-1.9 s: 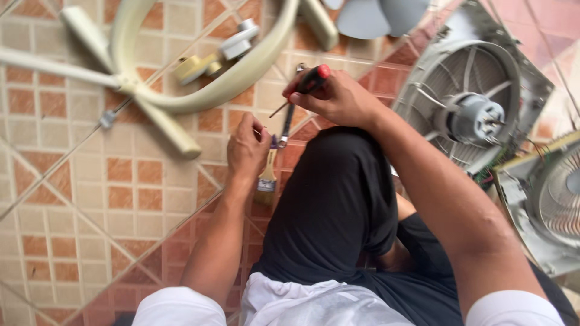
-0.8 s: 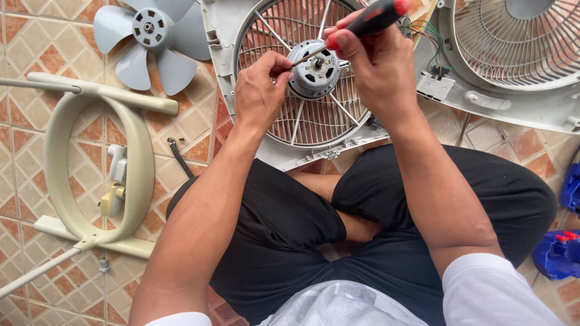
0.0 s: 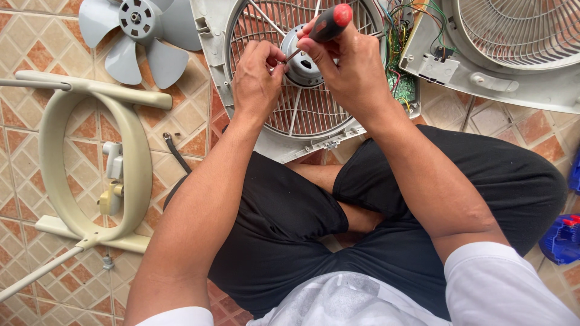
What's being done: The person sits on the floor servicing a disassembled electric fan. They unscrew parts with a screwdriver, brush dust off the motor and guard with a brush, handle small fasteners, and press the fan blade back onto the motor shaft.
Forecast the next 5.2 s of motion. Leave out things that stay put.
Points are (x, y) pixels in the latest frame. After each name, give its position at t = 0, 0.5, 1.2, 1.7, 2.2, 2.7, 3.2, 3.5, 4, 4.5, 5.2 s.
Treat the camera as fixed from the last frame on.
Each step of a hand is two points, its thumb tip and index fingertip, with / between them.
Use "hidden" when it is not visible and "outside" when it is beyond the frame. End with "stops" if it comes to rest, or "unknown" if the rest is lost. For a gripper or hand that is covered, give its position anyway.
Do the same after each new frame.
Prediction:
red and black screwdriver: (319, 32) (315, 34) (313, 35) (304, 36) (296, 39) (282, 16) (281, 32) (282, 17) (283, 29) (274, 29) (280, 25)
left hand: (284, 66)/(278, 58) (284, 63)/(282, 57) (284, 67)/(280, 61) (307, 43)/(298, 13) (306, 32)/(314, 9) (282, 20)/(284, 1) (296, 24)/(296, 7) (283, 18)/outside (293, 25)/(298, 2) (294, 25)/(280, 5) (289, 21)/(297, 6)
right hand: (302, 44)/(310, 27) (298, 47)/(304, 33) (294, 53)/(302, 37) (284, 56)/(296, 40) (284, 48)/(286, 25) (272, 41)/(281, 23) (273, 41)/(283, 23) (274, 41)/(285, 25) (271, 40)/(280, 22) (270, 48)/(281, 32) (277, 45)/(287, 29)

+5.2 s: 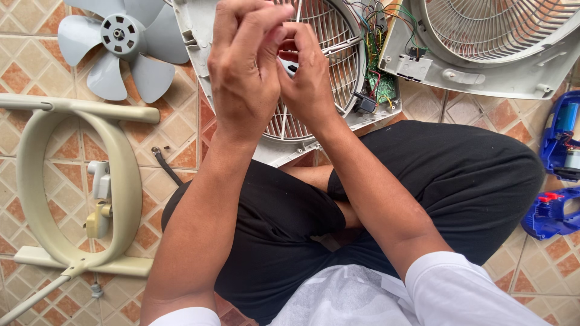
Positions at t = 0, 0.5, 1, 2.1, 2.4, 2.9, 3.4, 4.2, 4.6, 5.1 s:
left hand: (280, 25)/(287, 10) (274, 24)/(280, 5) (281, 26)/(280, 6) (272, 24)/(282, 4) (282, 29)/(281, 8) (289, 28)/(279, 1) (279, 26)/(271, 10) (276, 28)/(276, 11) (276, 25)/(273, 10) (279, 24)/(271, 11)
right hand: (265, 51)/(275, 35) (266, 53)/(274, 38) (260, 50)/(278, 41) (262, 51)/(273, 32) (261, 50)/(271, 30) (264, 52)/(273, 38) (262, 48)/(271, 37) (261, 45)/(277, 43) (252, 46)/(277, 42) (262, 51)/(264, 42)

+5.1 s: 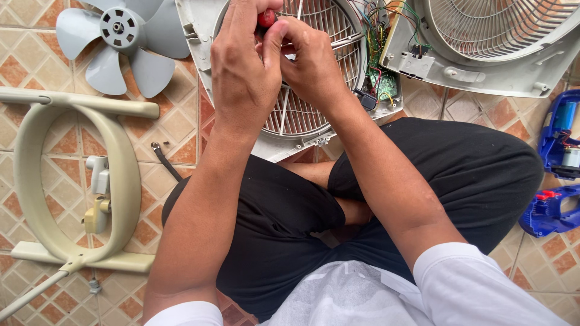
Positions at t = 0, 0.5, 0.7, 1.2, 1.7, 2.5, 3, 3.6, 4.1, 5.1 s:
red and black screwdriver: (266, 21) (260, 20) (263, 19) (273, 23) (182, 81) (132, 191) (130, 201) (141, 135) outside outside
left hand: (283, 18)/(275, 5) (278, 19)/(266, 3) (277, 21)/(265, 5) (287, 26)/(271, 4) (186, 98)/(146, 71) (134, 216)/(120, 206) (185, 208)/(178, 208) (151, 167)/(149, 166) (262, 33)/(254, 30) (332, 24)/(331, 17)
right hand: (264, 46)/(266, 37) (261, 43)/(261, 32) (261, 42)/(262, 30) (263, 46)/(275, 42) (192, 100)/(193, 85) (138, 208)/(131, 200) (136, 215)/(129, 206) (139, 146)/(134, 130) outside outside

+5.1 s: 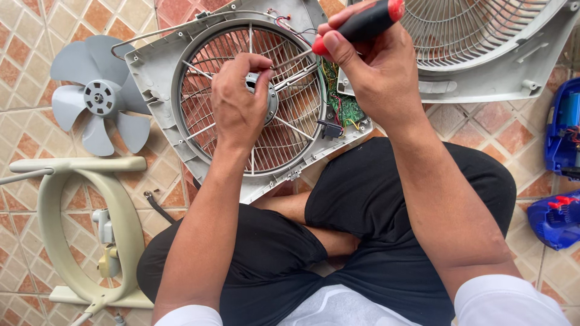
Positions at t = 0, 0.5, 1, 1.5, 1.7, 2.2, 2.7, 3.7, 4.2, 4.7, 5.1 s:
red and black screwdriver: (343, 34) (330, 28) (325, 23) (324, 26) (309, 18) (264, 14) (269, 17) (266, 18) (260, 19) (248, 32) (227, 26)
small screw: (271, 68) (257, 64) (254, 62) (256, 62) (253, 57) (245, 68) (252, 72) hidden hidden hidden hidden
left hand: (270, 70)/(266, 65) (252, 68)/(249, 61) (250, 66)/(247, 60) (252, 65)/(249, 60) (250, 62)/(247, 53) (237, 69)/(241, 62) (247, 76)/(248, 70) (253, 79)/(253, 75) (248, 78)/(251, 75) (258, 46)/(233, 6) (228, 27)/outside
right hand: (329, 40)/(336, 29) (321, 33)/(322, 19) (316, 28)/(320, 16) (312, 30)/(318, 13) (296, 20)/(301, 5) (249, 19)/(256, 10) (253, 26)/(261, 16) (248, 34)/(258, 23) (244, 38)/(255, 22) (236, 52)/(247, 29) (238, 56)/(234, 31)

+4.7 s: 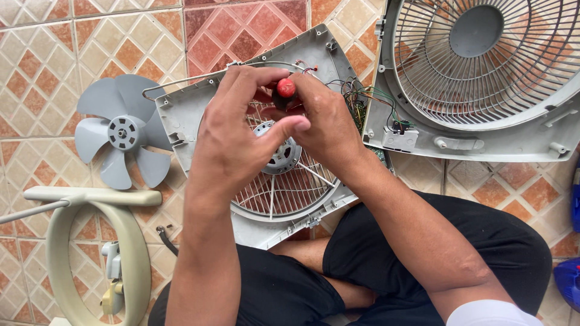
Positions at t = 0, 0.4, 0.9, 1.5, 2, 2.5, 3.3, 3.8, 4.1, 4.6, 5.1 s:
red and black screwdriver: (284, 93) (267, 93) (255, 96) (265, 104) (271, 107) (282, 97) (275, 102) (274, 99) (271, 104) stops
left hand: (300, 119)/(279, 81) (273, 101)/(275, 72) (264, 108)/(266, 83) (272, 108)/(276, 87) (274, 111)/(288, 95) (287, 107)/(281, 80) (277, 108)/(287, 88) (281, 104)/(274, 85) (281, 112)/(277, 93) (271, 108)/(281, 85) (281, 110)/(277, 90)
right hand: (270, 111)/(283, 90) (271, 114)/(270, 91) (268, 119)/(265, 96) (269, 120)/(266, 95) (266, 119)/(264, 100) (269, 115)/(275, 95) (271, 116)/(273, 100) (269, 117)/(272, 95) (267, 119)/(266, 99) (266, 117)/(268, 102) (266, 116)/(265, 94)

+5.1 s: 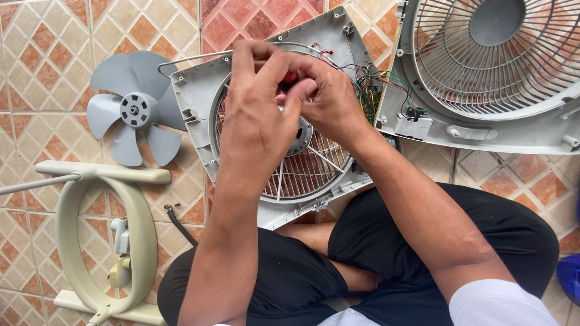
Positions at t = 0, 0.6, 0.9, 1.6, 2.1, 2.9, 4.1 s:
red and black screwdriver: (288, 79) (279, 73) (280, 73) (280, 72) (279, 69) (277, 71) (271, 154)
left hand: (302, 84)/(300, 62) (289, 79)/(293, 56) (287, 79)/(293, 58) (287, 79)/(295, 59) (304, 69)/(281, 50) (301, 75)/(275, 63) (253, 173)/(243, 156)
right hand: (283, 95)/(282, 72) (284, 97)/(283, 79) (282, 96)/(283, 78) (278, 94)/(284, 78) (283, 94)/(282, 77) (282, 93)/(283, 77) (279, 159)/(279, 139)

